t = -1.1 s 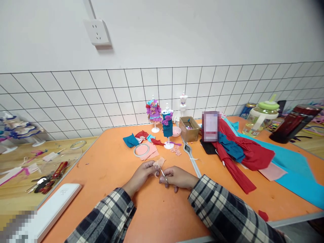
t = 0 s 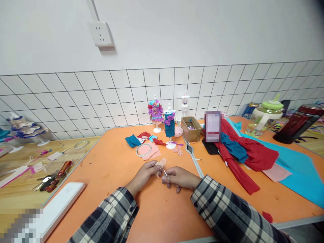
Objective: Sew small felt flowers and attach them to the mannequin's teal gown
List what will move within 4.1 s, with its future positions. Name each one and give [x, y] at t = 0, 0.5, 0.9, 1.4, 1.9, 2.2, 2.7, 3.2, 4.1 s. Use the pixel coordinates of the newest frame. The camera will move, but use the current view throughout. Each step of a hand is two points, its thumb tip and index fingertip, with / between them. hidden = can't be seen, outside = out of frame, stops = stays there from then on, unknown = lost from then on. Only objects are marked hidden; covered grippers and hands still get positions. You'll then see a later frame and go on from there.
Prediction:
small metal scissors: [166, 175] [165, 175] [165, 175] [165, 174] [165, 175] [166, 174] [165, 174] [174, 172] [177, 179]
right hand: [162, 179]/[163, 184] [162, 181]/[164, 184] [162, 180]/[163, 185] [161, 181]/[165, 185] [161, 180]/[165, 184] [162, 177]/[161, 177] [163, 180]/[166, 180] [173, 179]/[176, 174] [173, 169]/[172, 171]

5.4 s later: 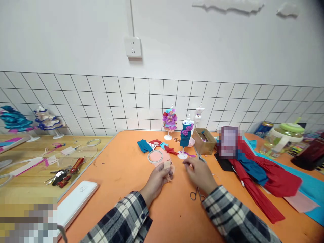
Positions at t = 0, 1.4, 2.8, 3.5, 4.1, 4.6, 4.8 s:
pale pink felt strip: [169, 167] [160, 167] [176, 185] [176, 190] [176, 192] [173, 181] [175, 184]
left hand: [171, 169]/[171, 165] [160, 161]/[160, 158] [165, 172]/[173, 161] [166, 168]/[169, 161] [177, 191]/[172, 185] [173, 182]/[170, 176] [175, 180]/[173, 178]
right hand: [187, 164]/[183, 163] [174, 183]/[167, 173] [179, 183]/[174, 182] [180, 179]/[176, 177] [180, 181]/[177, 178] [178, 191]/[177, 192] [178, 190]/[177, 191]

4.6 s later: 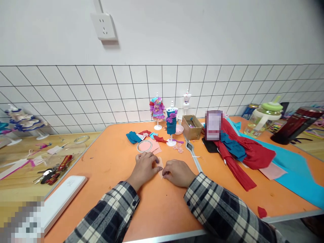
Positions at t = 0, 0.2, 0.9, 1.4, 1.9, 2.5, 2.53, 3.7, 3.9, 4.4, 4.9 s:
left hand: [161, 168]/[158, 164] [161, 167]/[160, 165] [164, 173]/[164, 174] stops
right hand: [165, 176]/[164, 177] [165, 175]/[164, 176] [167, 172]/[167, 174] [168, 170]/[167, 173] [168, 169]/[166, 171] stops

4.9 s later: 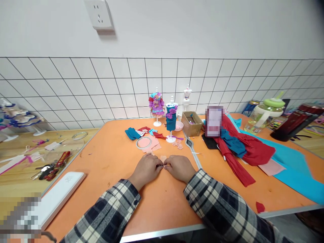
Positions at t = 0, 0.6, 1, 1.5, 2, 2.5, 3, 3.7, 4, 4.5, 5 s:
pale pink felt strip: [164, 161] [164, 162] [164, 163] [164, 164] [165, 165] [165, 165] [165, 164] [165, 166] [164, 166] [164, 167] [162, 172]
pale pink felt strip: [149, 151] [149, 151] [149, 151] [149, 151] [149, 151] [149, 151] [149, 151] [150, 154] [157, 159] stops
left hand: [161, 166]/[162, 168] [162, 166]/[163, 167] [162, 166]/[163, 168] [162, 166]/[164, 167] [163, 166]/[164, 167] [162, 166]/[163, 167] [162, 166]/[163, 167] [148, 156]/[150, 156] [158, 156]/[158, 159] [157, 156]/[155, 150] [157, 164]/[158, 164]

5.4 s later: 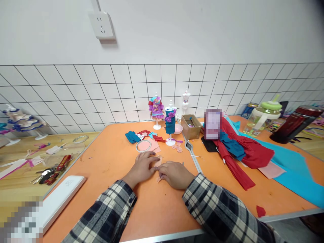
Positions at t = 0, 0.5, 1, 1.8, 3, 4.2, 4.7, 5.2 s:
pale pink felt strip: [159, 179] [160, 174] [163, 172] [164, 170] [163, 166] [165, 166] hidden hidden
left hand: [157, 167]/[160, 160] [159, 171]/[160, 159] [160, 165]/[163, 165] [162, 170]/[162, 173] [161, 169]/[162, 173] [162, 167]/[164, 170] stops
right hand: [162, 177]/[161, 178] [162, 172]/[162, 172] [166, 172]/[165, 171] [166, 169]/[166, 171] stops

